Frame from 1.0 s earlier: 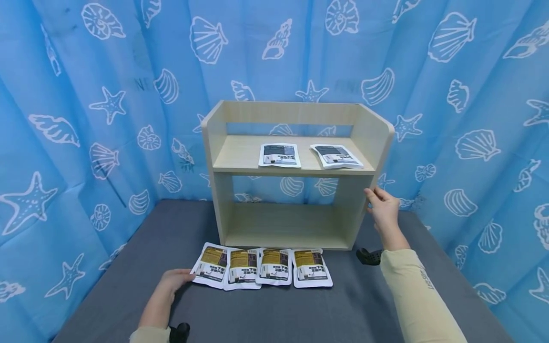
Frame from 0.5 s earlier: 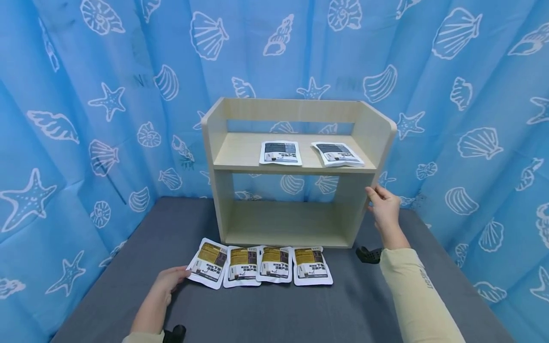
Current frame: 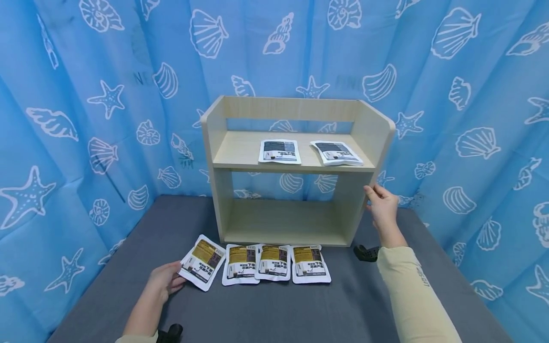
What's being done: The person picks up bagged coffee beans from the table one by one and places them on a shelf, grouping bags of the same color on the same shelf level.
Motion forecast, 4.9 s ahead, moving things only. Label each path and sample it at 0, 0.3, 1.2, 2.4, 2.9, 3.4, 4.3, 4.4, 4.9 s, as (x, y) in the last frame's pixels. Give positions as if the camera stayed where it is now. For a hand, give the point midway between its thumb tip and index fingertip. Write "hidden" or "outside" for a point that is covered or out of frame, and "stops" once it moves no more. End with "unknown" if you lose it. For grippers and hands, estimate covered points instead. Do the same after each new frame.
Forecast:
white and gold coffee bag: (202, 262) (201, 261) (222, 255) (242, 239) (243, 235) (241, 231) stops
left hand: (185, 266) (183, 266) (203, 261) (228, 245) (232, 241) (231, 240) (233, 238) (233, 238) (227, 241)

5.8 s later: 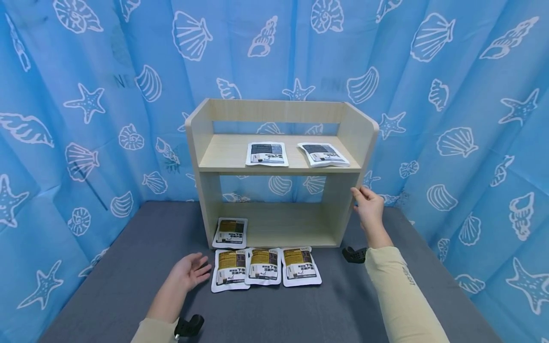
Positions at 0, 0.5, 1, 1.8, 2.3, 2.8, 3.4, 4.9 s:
left hand: (203, 255) (205, 261) (211, 269) (217, 275) (223, 278) (222, 274) (221, 275) (214, 270)

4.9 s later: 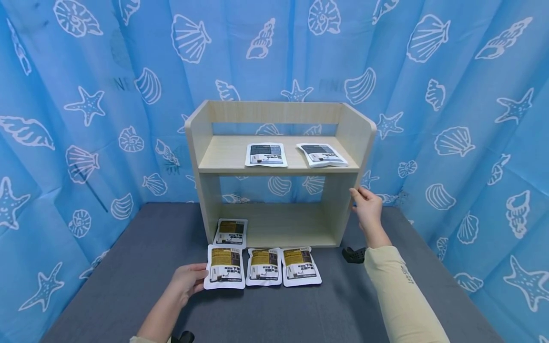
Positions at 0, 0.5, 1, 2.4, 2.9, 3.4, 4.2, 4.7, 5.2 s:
white and gold coffee bag: (225, 266) (231, 264) (237, 261) (251, 258) (253, 255) (257, 253) (260, 245) (261, 241) (261, 239)
left hand: (214, 270) (220, 266) (226, 263) (240, 259) (242, 256) (246, 253) (249, 249) stops

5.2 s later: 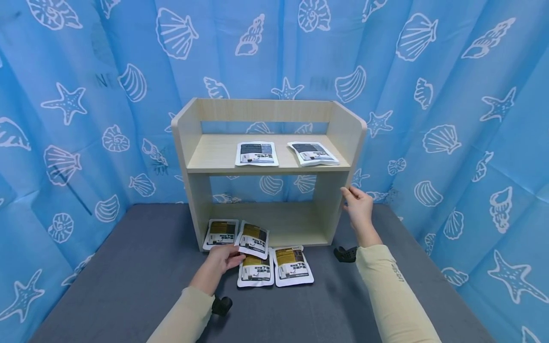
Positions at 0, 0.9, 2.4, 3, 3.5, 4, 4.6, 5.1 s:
left hand: (242, 247) (241, 242) (231, 251) (233, 263) (241, 270) (245, 271) (246, 274) (248, 275)

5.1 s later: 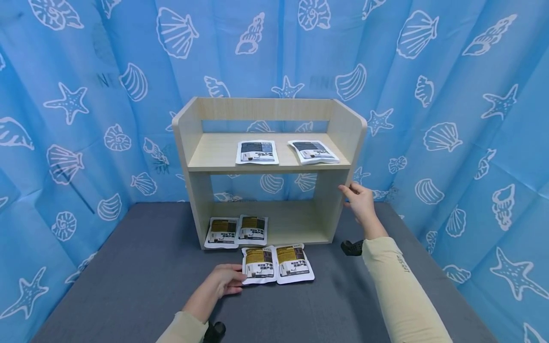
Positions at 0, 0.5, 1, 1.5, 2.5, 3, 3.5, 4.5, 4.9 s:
white and gold coffee bag: (259, 265) (259, 267) (261, 268) (269, 268) (278, 258) (281, 252) (284, 249) (285, 233) (285, 228)
left hand: (249, 273) (248, 276) (251, 277) (259, 276) (268, 266) (272, 259) (274, 254) (276, 240) (276, 237)

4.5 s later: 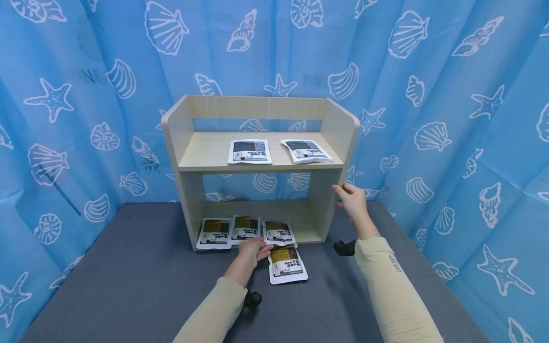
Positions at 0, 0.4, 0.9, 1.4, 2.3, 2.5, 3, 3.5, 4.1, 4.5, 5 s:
left hand: (269, 240) (269, 237) (266, 240) (268, 242) (268, 248) (268, 253) (271, 261) (272, 266) (281, 271) stops

